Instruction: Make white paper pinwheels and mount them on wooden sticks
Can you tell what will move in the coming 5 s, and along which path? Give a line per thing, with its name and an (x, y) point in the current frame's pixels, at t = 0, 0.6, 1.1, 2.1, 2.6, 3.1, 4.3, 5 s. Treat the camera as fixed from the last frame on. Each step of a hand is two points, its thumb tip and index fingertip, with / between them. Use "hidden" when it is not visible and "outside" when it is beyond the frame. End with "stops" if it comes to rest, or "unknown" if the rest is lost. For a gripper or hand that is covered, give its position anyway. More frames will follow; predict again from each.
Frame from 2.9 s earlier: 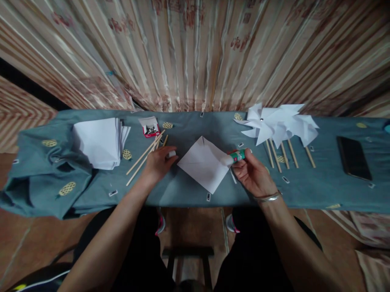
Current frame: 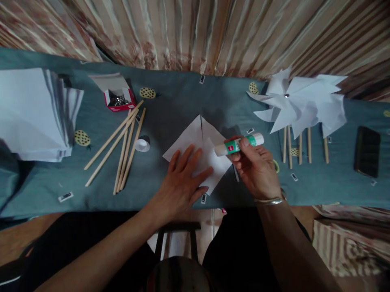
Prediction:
green and white glue stick: (238, 144) (223, 141) (223, 139) (215, 141) (215, 144) (220, 145) (225, 141) (223, 139)
right hand: (240, 138)/(234, 141) (214, 138)/(216, 144) (209, 139)/(215, 142) (201, 148)/(207, 145) (200, 151)/(207, 149) (204, 152)/(211, 148) (209, 146)/(216, 146) (207, 145)/(214, 143)

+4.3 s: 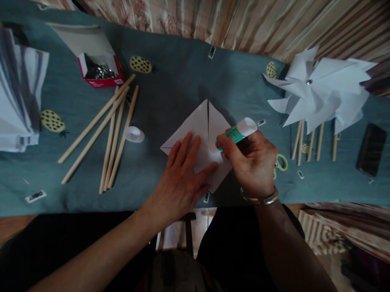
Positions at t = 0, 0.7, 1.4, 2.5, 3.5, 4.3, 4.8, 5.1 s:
green and white glue stick: (236, 133) (235, 131) (236, 138) (234, 151) (219, 160) (204, 181) (23, 119) (50, 129)
white glue stick cap: (134, 135) (134, 135) (134, 135) (156, 148) (180, 163) (176, 194) outside (15, 149)
left hand: (208, 185)/(217, 166) (207, 184)/(217, 166) (207, 185)/(217, 167) (154, 154)/(165, 135) (181, 169)/(188, 153) (187, 207)/(194, 185) (11, 145)/(17, 126) (38, 139)/(22, 120)
right hand: (217, 138)/(224, 139) (216, 137)/(222, 135) (231, 132)/(226, 142) (256, 148)/(230, 145) (231, 171)/(222, 155) (205, 195)/(196, 179) (222, 189)/(214, 166) (240, 178)/(232, 163)

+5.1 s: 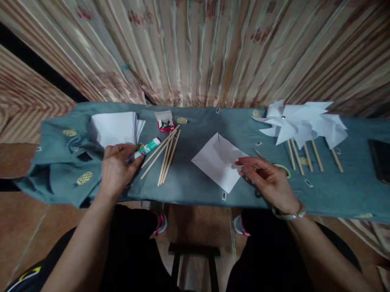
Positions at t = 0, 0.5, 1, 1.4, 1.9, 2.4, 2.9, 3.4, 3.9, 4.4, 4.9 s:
white paper square with diagonal slits: (221, 161) (223, 158) (223, 158) (223, 155) (223, 155) (224, 155) (223, 155) (223, 155) (223, 156) (224, 157) (216, 154)
left hand: (142, 153)/(138, 145) (223, 189)/(228, 181) (222, 185)/(225, 180) (224, 177)/(224, 178) (222, 171)/(224, 165) (220, 170)/(224, 169) (220, 170)/(223, 168) (221, 169)/(223, 168) (220, 170)/(223, 168) (219, 172)/(223, 169) (207, 160)/(214, 155)
right hand: (244, 169)/(239, 163) (245, 179)/(234, 172) (242, 183)/(235, 172) (233, 176)/(231, 171) (230, 168)/(228, 169) (229, 166)/(227, 166) (232, 164)/(226, 162) (233, 166)/(222, 158) (232, 166)/(220, 158) (245, 152)/(239, 140) (244, 161)/(239, 154)

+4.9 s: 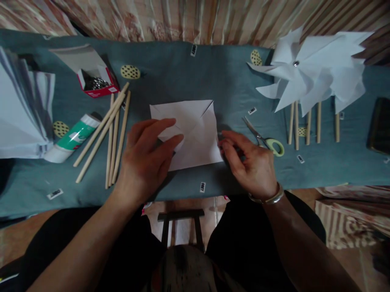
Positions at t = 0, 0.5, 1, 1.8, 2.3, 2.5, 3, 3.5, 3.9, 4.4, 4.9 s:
left hand: (171, 148)/(182, 140) (194, 169)/(198, 165) (195, 165)/(195, 167) (195, 174)/(197, 175) (194, 175)/(205, 161) (193, 174)/(199, 165) (193, 171)/(198, 164) (193, 171)/(198, 163) (193, 171)/(200, 163) (193, 171)/(199, 163) (196, 172)/(199, 166)
right hand: (226, 144)/(220, 133) (224, 146)/(214, 134) (229, 152)/(210, 144) (214, 165)/(207, 159) (205, 154)/(203, 156) (205, 153)/(204, 157) (205, 152)/(203, 155) (205, 152)/(204, 154) (207, 152)/(193, 146) (204, 153)/(191, 147) (204, 155)/(187, 146)

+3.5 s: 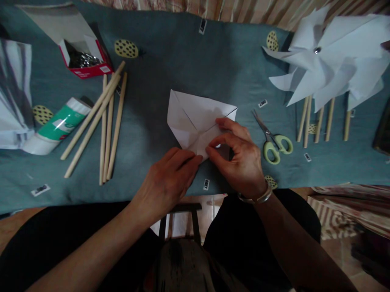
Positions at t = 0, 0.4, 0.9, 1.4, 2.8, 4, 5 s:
left hand: (197, 168)/(203, 159) (197, 168)/(205, 159) (197, 168)/(204, 159) (200, 169)/(204, 163) (200, 166)/(203, 159) (193, 172)/(198, 165) (194, 172)/(199, 164)
right hand: (210, 147)/(209, 149) (213, 147)/(199, 140) (209, 148)/(196, 141) (209, 150)/(191, 139) (243, 137)/(231, 126) (222, 161)/(197, 149) (228, 172)/(214, 167)

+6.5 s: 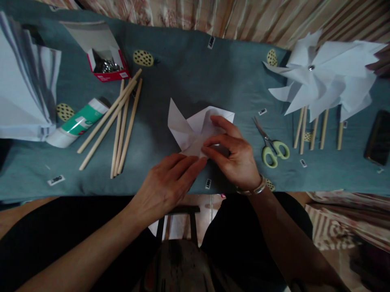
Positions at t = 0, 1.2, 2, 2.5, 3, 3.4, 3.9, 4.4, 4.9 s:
right hand: (206, 148)/(203, 147) (202, 144)/(202, 145) (204, 144)/(203, 145) (203, 144)/(201, 146) (203, 144)/(201, 145) (203, 143)/(203, 143) (202, 143)/(203, 143) (204, 143)/(199, 142) (207, 151)/(192, 143)

